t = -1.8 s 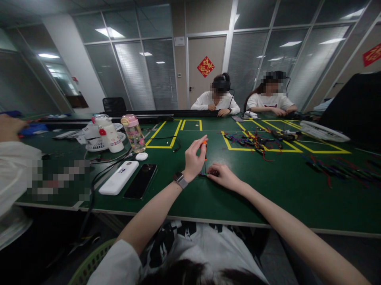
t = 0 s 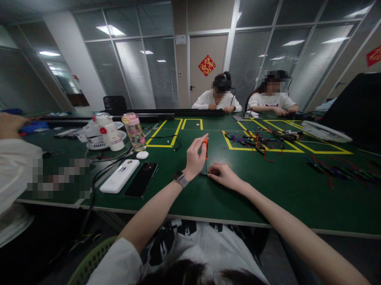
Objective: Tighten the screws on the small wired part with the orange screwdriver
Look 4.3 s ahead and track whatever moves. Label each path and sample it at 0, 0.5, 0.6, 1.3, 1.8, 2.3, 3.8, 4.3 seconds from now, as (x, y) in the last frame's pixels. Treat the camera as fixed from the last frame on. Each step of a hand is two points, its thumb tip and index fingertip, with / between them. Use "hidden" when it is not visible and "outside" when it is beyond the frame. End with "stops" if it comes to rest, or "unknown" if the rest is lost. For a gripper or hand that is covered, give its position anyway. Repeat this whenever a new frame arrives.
left hand: (205, 144)/(210, 135) (206, 144)/(209, 135) (209, 145)/(210, 138) (206, 144)/(210, 137) (206, 144)/(208, 140) (208, 144)/(209, 140) (214, 148)/(210, 139) (213, 147)/(210, 139)

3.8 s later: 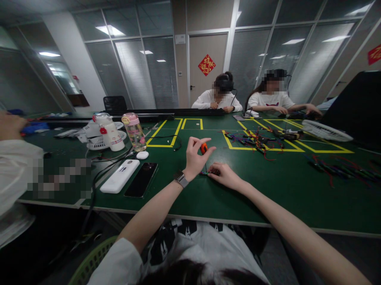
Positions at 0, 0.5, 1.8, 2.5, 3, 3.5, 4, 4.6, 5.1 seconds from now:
left hand: (214, 147)/(210, 139) (213, 147)/(210, 138) (212, 146)/(209, 136) (207, 145)/(212, 136) (208, 145)/(210, 135) (205, 143)/(205, 134) (202, 141)/(201, 133) stops

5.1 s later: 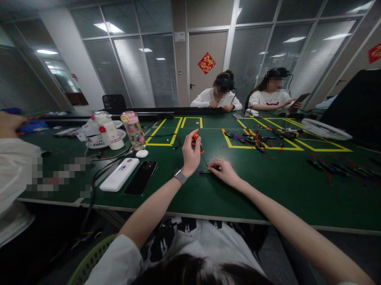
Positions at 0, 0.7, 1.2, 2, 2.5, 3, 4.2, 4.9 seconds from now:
orange screwdriver: (200, 147) (203, 163) (203, 164) (202, 162) (198, 151) (200, 150) (204, 153) (206, 156)
small black wired part: (204, 172) (209, 171) (210, 168) (210, 167) (208, 169) (283, 173) hidden hidden
left hand: (199, 138)/(198, 131) (209, 172)/(202, 168) (206, 172)/(202, 168) (203, 169)/(202, 165) (203, 152)/(201, 155) (205, 152)/(204, 154) (209, 154)/(208, 156) (210, 157)/(208, 160)
right hand: (209, 168)/(208, 170) (209, 167)/(207, 169) (209, 173)/(205, 167) (207, 172)/(204, 168) (208, 172)/(206, 170) (284, 177)/(284, 177) (299, 157)/(306, 159) (262, 152)/(264, 153)

